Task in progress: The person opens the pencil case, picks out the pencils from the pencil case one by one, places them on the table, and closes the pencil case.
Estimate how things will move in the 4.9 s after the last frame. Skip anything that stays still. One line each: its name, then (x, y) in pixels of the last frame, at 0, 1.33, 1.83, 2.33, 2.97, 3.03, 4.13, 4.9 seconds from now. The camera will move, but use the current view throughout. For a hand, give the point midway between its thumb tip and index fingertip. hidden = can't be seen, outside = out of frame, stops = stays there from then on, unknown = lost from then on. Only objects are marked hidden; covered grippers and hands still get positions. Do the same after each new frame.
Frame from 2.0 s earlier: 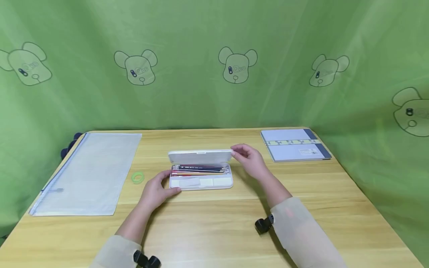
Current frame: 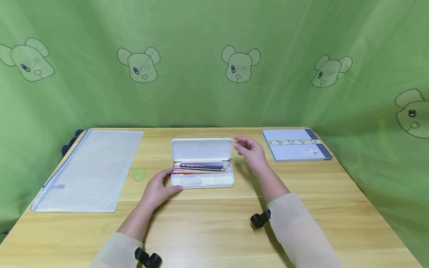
dark blue pencil with white lettering: (203, 166) (203, 166) (204, 166) (215, 165) (263, 170) (266, 169) (274, 171) (276, 173)
right hand: (245, 142) (222, 167) (223, 166) (240, 168) (284, 173) (287, 173) (292, 172) (262, 163)

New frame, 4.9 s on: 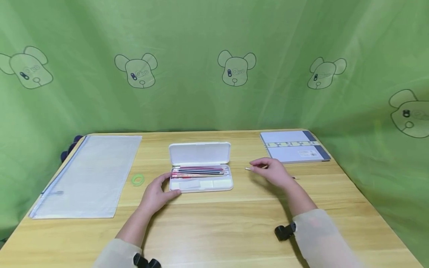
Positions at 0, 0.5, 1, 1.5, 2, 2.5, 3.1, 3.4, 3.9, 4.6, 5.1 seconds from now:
red pencil: (202, 167) (202, 167) (202, 167) (202, 169) (201, 169) (201, 169) (208, 167) (223, 167) (255, 171) (271, 179) (271, 179)
right hand: (261, 166) (233, 168) (225, 170) (224, 170) (224, 171) (223, 170) (233, 170) (249, 171) (279, 175) (292, 181) (292, 181)

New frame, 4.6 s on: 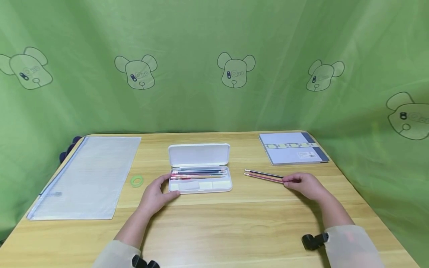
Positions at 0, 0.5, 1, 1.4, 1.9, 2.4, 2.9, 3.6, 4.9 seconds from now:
dark blue pencil: (201, 172) (201, 172) (201, 172) (201, 172) (201, 172) (201, 172) (201, 173) (202, 172) (262, 176)
right hand: (291, 182) (291, 182) (288, 179) (268, 172) (236, 170) (226, 171) (225, 171) (229, 170) (291, 178)

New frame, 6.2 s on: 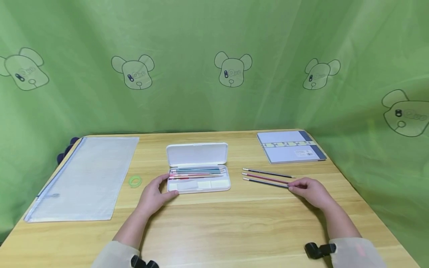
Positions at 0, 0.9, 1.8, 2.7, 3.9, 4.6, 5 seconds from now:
natural wood pencil: (196, 176) (196, 176) (196, 176) (196, 175) (208, 170) (248, 174) (265, 185)
right hand: (297, 187) (282, 175) (233, 170) (224, 177) (239, 172) (275, 177) (292, 188)

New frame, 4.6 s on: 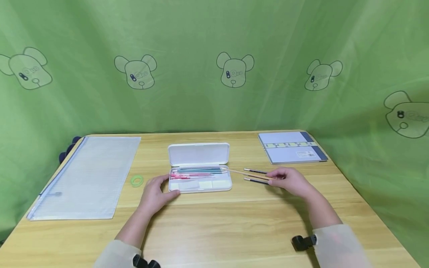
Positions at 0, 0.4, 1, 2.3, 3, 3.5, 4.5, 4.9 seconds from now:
natural wood pencil: (249, 174) (267, 185) (274, 189) stops
right hand: (276, 178) (293, 188) (301, 194) (300, 192) (263, 172) (233, 169) (226, 172) (225, 172)

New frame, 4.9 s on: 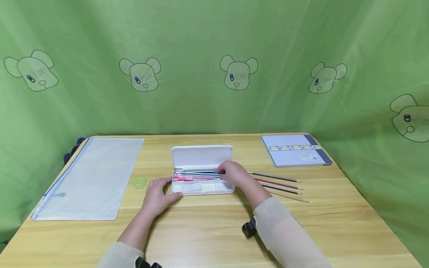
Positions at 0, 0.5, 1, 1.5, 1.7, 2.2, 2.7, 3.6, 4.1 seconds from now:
teal pencil: (204, 173) (205, 172) (220, 168) (249, 175) (261, 180) (274, 192) (278, 197) stops
right hand: (228, 174) (231, 173) (248, 172) (277, 180) (286, 186) (300, 197) (304, 203) (293, 192) (259, 179)

